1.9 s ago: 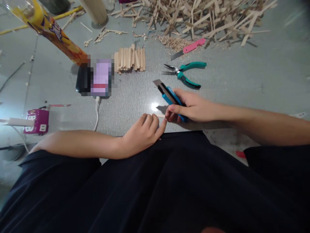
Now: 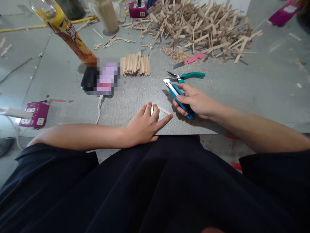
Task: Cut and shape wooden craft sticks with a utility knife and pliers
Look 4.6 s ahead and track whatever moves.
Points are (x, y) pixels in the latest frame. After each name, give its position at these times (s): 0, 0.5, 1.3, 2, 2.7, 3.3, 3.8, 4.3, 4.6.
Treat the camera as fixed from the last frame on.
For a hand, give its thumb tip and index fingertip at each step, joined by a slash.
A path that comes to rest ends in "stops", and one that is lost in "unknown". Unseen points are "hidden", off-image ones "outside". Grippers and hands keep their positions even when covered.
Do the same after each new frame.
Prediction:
blue utility knife: (179, 98) (184, 99) (187, 111) (186, 111) (195, 105) (193, 108) (193, 108) (192, 111) (192, 111)
left hand: (154, 135)/(170, 115) (153, 123)/(173, 118) (152, 138)/(171, 115) (152, 137)/(168, 114) (150, 136)/(168, 114) (152, 129)/(168, 115) (150, 132)/(169, 115) stops
right hand: (170, 100)/(172, 90) (180, 98)/(171, 85) (169, 120)/(160, 101) (170, 116)/(160, 102) (171, 108)/(166, 103) (168, 111)/(166, 104) (167, 111)/(165, 104) stops

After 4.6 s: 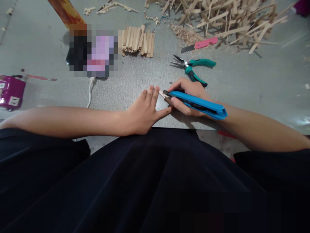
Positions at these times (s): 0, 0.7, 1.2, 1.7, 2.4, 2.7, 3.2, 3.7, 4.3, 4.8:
blue utility knife: (196, 104) (196, 103) (196, 103) (210, 97) (197, 103) (197, 102) (197, 100) (196, 100) (199, 102) (197, 104)
wooden craft stick: (165, 98) (164, 98) (164, 97) (163, 106) (164, 105) (165, 103) (165, 101) stops
left hand: (148, 124)/(169, 105) (148, 125)/(169, 105) (147, 124)/(167, 105) (151, 113)/(171, 108) (151, 116)/(172, 111) (151, 116)/(172, 110) (152, 118)/(170, 109) (146, 124)/(170, 107) (147, 124)/(168, 107) (146, 124)/(167, 108)
right hand: (168, 104)/(166, 95) (168, 104)/(167, 93) (168, 104)/(167, 95) (178, 95)/(178, 80) (171, 107)/(164, 94) (171, 105)/(164, 95) (171, 106)/(165, 92) (170, 105)/(166, 90) (169, 104)/(169, 94) (169, 104)/(170, 97)

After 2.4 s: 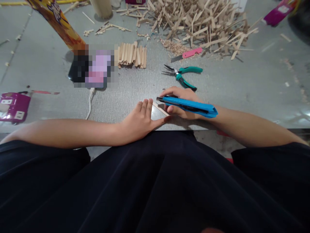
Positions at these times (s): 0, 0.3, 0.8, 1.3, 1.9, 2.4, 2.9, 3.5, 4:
left hand: (149, 120)/(168, 115) (149, 121)/(168, 113) (149, 122)/(166, 113) (145, 129)/(166, 111) (145, 129)/(165, 111) (145, 129)/(163, 112) (146, 127)/(163, 112) stops
right hand: (165, 111)/(158, 100) (165, 110)/(159, 100) (165, 110)/(159, 98) (164, 109)/(160, 96) (163, 108)/(163, 100) (164, 108)/(164, 102) stops

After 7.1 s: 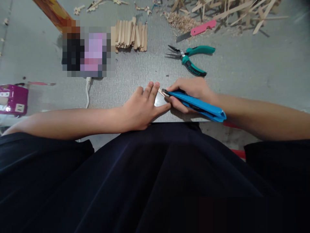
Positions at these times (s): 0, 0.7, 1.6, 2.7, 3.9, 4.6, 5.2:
blue utility knife: (195, 104) (196, 107) (209, 108) (197, 105) (200, 108) (198, 104) (192, 110)
left hand: (149, 117)/(168, 100) (151, 117)/(169, 101) (153, 120)/(171, 100) (157, 122)/(167, 100) (160, 123)/(169, 97) (158, 119)/(166, 98) (157, 118)/(166, 98)
right hand: (168, 102)/(164, 96) (170, 103)/(165, 97) (171, 102)/(171, 92) (166, 103)/(166, 94) (171, 100)/(168, 94) (167, 99)/(166, 92) (168, 101)/(163, 97)

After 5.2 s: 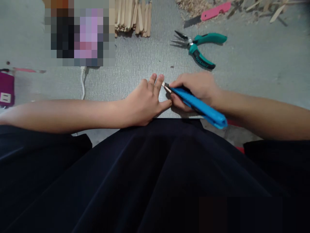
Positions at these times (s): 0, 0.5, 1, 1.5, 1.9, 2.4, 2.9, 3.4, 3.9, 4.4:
blue utility knife: (196, 106) (196, 125) (192, 134) (195, 131) (196, 133) (200, 133) (201, 132) (203, 130) (206, 131) hidden
wooden craft stick: (167, 89) (164, 101) (162, 107) (163, 107) (162, 107) (162, 107) (162, 108) (163, 109) (163, 109) hidden
left hand: (158, 114)/(168, 92) (160, 115)/(169, 104) (160, 119)/(174, 108) (162, 118)/(168, 108) (158, 117)/(169, 106) (161, 118)/(167, 105) (161, 119)/(170, 105) (158, 120)/(173, 107) (157, 123)/(175, 110) (155, 113)/(152, 111)
right hand: (170, 96)/(165, 91) (174, 108)/(166, 109) (165, 114)/(177, 124) (165, 111)/(177, 122) (164, 112)/(178, 123) (164, 110)/(173, 123) (171, 111)/(172, 121) (173, 110)/(175, 120) (173, 109)/(178, 123) unknown

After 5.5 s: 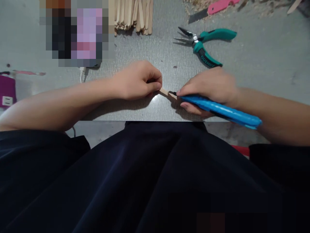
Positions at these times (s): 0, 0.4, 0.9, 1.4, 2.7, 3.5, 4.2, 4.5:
blue utility knife: (217, 109) (210, 120) (211, 112) (208, 114) (205, 116) (202, 116) stops
left hand: (159, 87)/(155, 96) (159, 85)/(157, 94) (167, 90)/(155, 96) (162, 90)/(156, 97) (165, 91)/(156, 98) (164, 90)/(155, 98) (166, 91)/(155, 98) (163, 90)/(154, 97)
right hand: (178, 106)/(175, 100) (176, 116)/(165, 111) (175, 107)/(169, 96) (173, 107)/(166, 98) (170, 109)/(167, 99) (172, 107)/(166, 99) (166, 110)/(169, 103) (170, 109)/(168, 105)

